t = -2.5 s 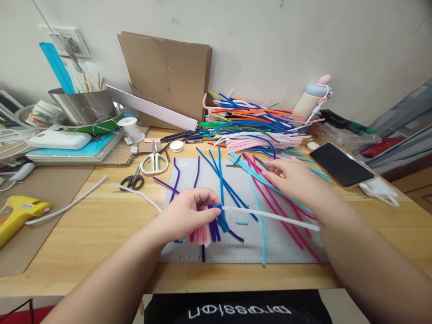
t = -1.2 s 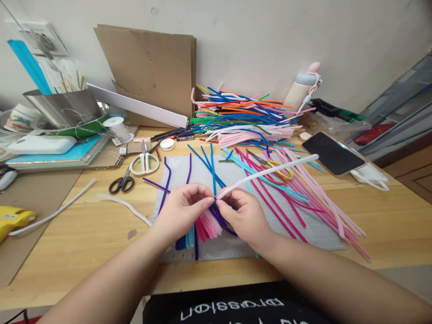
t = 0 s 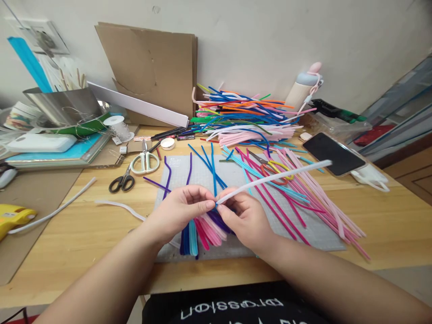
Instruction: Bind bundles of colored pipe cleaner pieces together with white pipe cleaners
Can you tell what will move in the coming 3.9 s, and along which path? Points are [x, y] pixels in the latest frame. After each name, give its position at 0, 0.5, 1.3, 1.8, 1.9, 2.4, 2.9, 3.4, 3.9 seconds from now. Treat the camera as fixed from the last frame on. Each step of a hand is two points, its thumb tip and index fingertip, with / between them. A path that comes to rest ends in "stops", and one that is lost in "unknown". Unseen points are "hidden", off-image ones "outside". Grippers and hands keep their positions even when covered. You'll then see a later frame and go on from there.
left hand: [219, 204]/[214, 203] [218, 204]/[215, 206] [218, 210]/[216, 211] [216, 208]/[214, 208] [217, 208]/[214, 209] [217, 207]/[213, 211] [218, 209]/[216, 207] [213, 207]/[212, 209] [215, 211]/[213, 214]
right hand: [218, 206]/[217, 206] [218, 207]/[218, 208] [217, 211]/[218, 211] [216, 210]/[219, 205] [215, 209]/[220, 204] [218, 211]/[221, 205] [224, 196]/[224, 198] [215, 208]/[223, 216] [215, 215]/[232, 226]

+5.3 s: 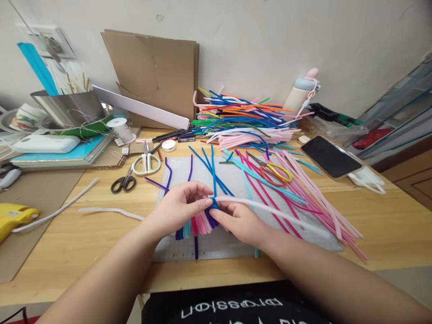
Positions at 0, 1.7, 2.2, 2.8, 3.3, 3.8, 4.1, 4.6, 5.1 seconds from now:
white pipe cleaner with multicolored fringe: [200, 220] [204, 219] [207, 219] [200, 207] [198, 199] [193, 199] [197, 201] [201, 206] [201, 207]
long light blue pipe cleaner: [250, 196] [250, 196] [250, 196] [250, 196] [262, 196] [356, 168] [270, 250] [218, 211] [217, 214]
left hand: [214, 202]/[212, 198] [209, 206]/[214, 202] [207, 211]/[213, 212] [200, 197]/[205, 193] [203, 188]/[204, 188] [197, 184]/[196, 186] [201, 186]/[200, 187] [206, 190]/[204, 194] [207, 191]/[203, 195]

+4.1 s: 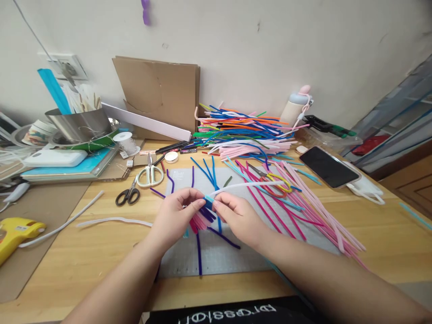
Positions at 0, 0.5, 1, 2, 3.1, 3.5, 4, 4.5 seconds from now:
white pipe cleaner with multicolored fringe: [201, 215] [205, 220] [205, 221] [205, 222] [205, 225] [205, 227] [203, 233] [190, 221]
long light blue pipe cleaner: [273, 265] [221, 225] [221, 228] [253, 257] [253, 257] [254, 258] [231, 216] [217, 189]
left hand: [205, 200]/[204, 201] [210, 204]/[207, 207] [211, 204]/[207, 208] [211, 206]/[209, 207] [214, 208]/[210, 211] [213, 209]/[209, 213] [213, 215]/[208, 220] [192, 203]/[188, 208]
right hand: [213, 202]/[219, 215] [214, 208]/[225, 221] [211, 208]/[211, 211] [214, 210]/[218, 211] [213, 210]/[216, 214] [213, 212]/[214, 213] [216, 217]/[216, 216] [232, 211]/[220, 194]

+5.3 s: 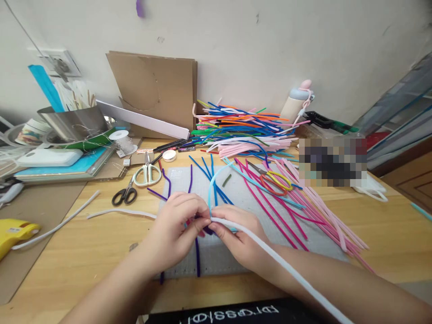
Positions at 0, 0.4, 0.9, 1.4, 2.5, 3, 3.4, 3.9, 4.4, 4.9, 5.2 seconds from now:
white pipe cleaner with multicolored fringe: [205, 228] [206, 231] [209, 230] [207, 232] [201, 233] [204, 234] [208, 234] [202, 231] [201, 236] [201, 240] [199, 235]
long light blue pipe cleaner: [223, 168] [220, 170] [221, 170] [196, 176] [187, 180] [184, 182] [165, 180] [187, 273] [200, 279] [211, 282] [209, 281]
left hand: [206, 217]/[207, 225] [208, 220]/[208, 227] [206, 218]/[209, 225] [208, 216]/[206, 223] [213, 209]/[206, 213] [213, 212]/[208, 213] [213, 213]/[214, 219] [214, 211]/[211, 211] [218, 217]/[213, 216] [217, 223]/[213, 222] [212, 215]/[208, 217]
right hand: [211, 226]/[207, 228] [215, 225]/[207, 230] [213, 214]/[214, 222] [215, 221]/[208, 223] [211, 213]/[215, 219] [214, 215]/[217, 219] [216, 215]/[219, 217] [213, 211]/[216, 214] [212, 215]/[218, 218] [212, 222]/[217, 222] [221, 211]/[219, 208]

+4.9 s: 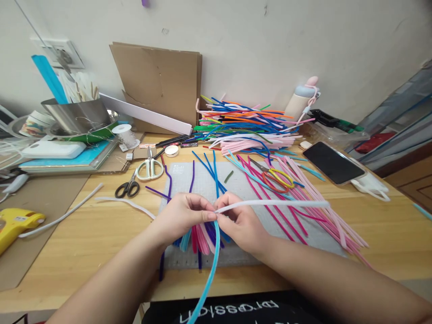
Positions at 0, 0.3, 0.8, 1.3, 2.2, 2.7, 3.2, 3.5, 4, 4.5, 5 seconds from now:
white pipe cleaner with multicolored fringe: [203, 232] [201, 227] [199, 224] [199, 221] [197, 211] [189, 198] [208, 217] [207, 220] [206, 222] [209, 221] [208, 229]
long light blue pipe cleaner: [212, 273] [211, 271] [212, 270] [218, 268] [265, 264] [262, 225] [260, 251] [271, 250] [274, 251] [277, 250] [278, 253]
left hand: [219, 216]/[215, 216] [215, 208]/[210, 210] [212, 200]/[209, 205] [210, 200]/[208, 203] [205, 190]/[201, 190] [193, 179]/[193, 177] [214, 201]/[215, 199] [213, 201]/[214, 196] [216, 204]/[213, 204] [215, 205]/[215, 211] [217, 211]/[216, 218]
right hand: [214, 215]/[219, 216] [223, 205]/[221, 202] [208, 213]/[209, 213] [211, 212]/[211, 210] [219, 212]/[222, 212] [237, 208]/[234, 218] [216, 199]/[218, 206] [214, 204]/[219, 205] [216, 203]/[218, 202] [217, 203]/[219, 202] [219, 209]/[220, 216]

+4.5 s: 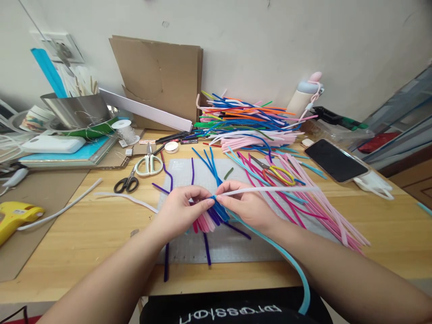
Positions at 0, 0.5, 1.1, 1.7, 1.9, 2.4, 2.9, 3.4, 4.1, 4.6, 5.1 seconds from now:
white pipe cleaner with multicolored fringe: [207, 216] [206, 224] [207, 224] [201, 205] [201, 206] [193, 205] [195, 204] [195, 203] [192, 202] [193, 206] [171, 197]
long light blue pipe cleaner: [275, 246] [276, 248] [277, 252] [249, 246] [254, 247] [255, 242] [248, 242] [247, 243] [247, 244] [250, 245] [232, 198]
left hand: [214, 200]/[213, 206] [215, 206]/[214, 213] [216, 207]/[215, 214] [206, 190]/[203, 195] [208, 192]/[206, 191] [206, 187]/[204, 192] [201, 180]/[203, 180] [208, 187]/[204, 194] [206, 183]/[202, 189] [207, 187]/[203, 194] [174, 177]/[174, 181]
right hand: [216, 198]/[217, 198] [217, 204]/[218, 211] [217, 206]/[224, 216] [213, 199]/[217, 205] [211, 201]/[215, 207] [211, 202]/[214, 205] [209, 202]/[216, 208] [210, 200]/[213, 201] [211, 201]/[214, 200] [212, 210]/[215, 209] [254, 252]/[238, 242]

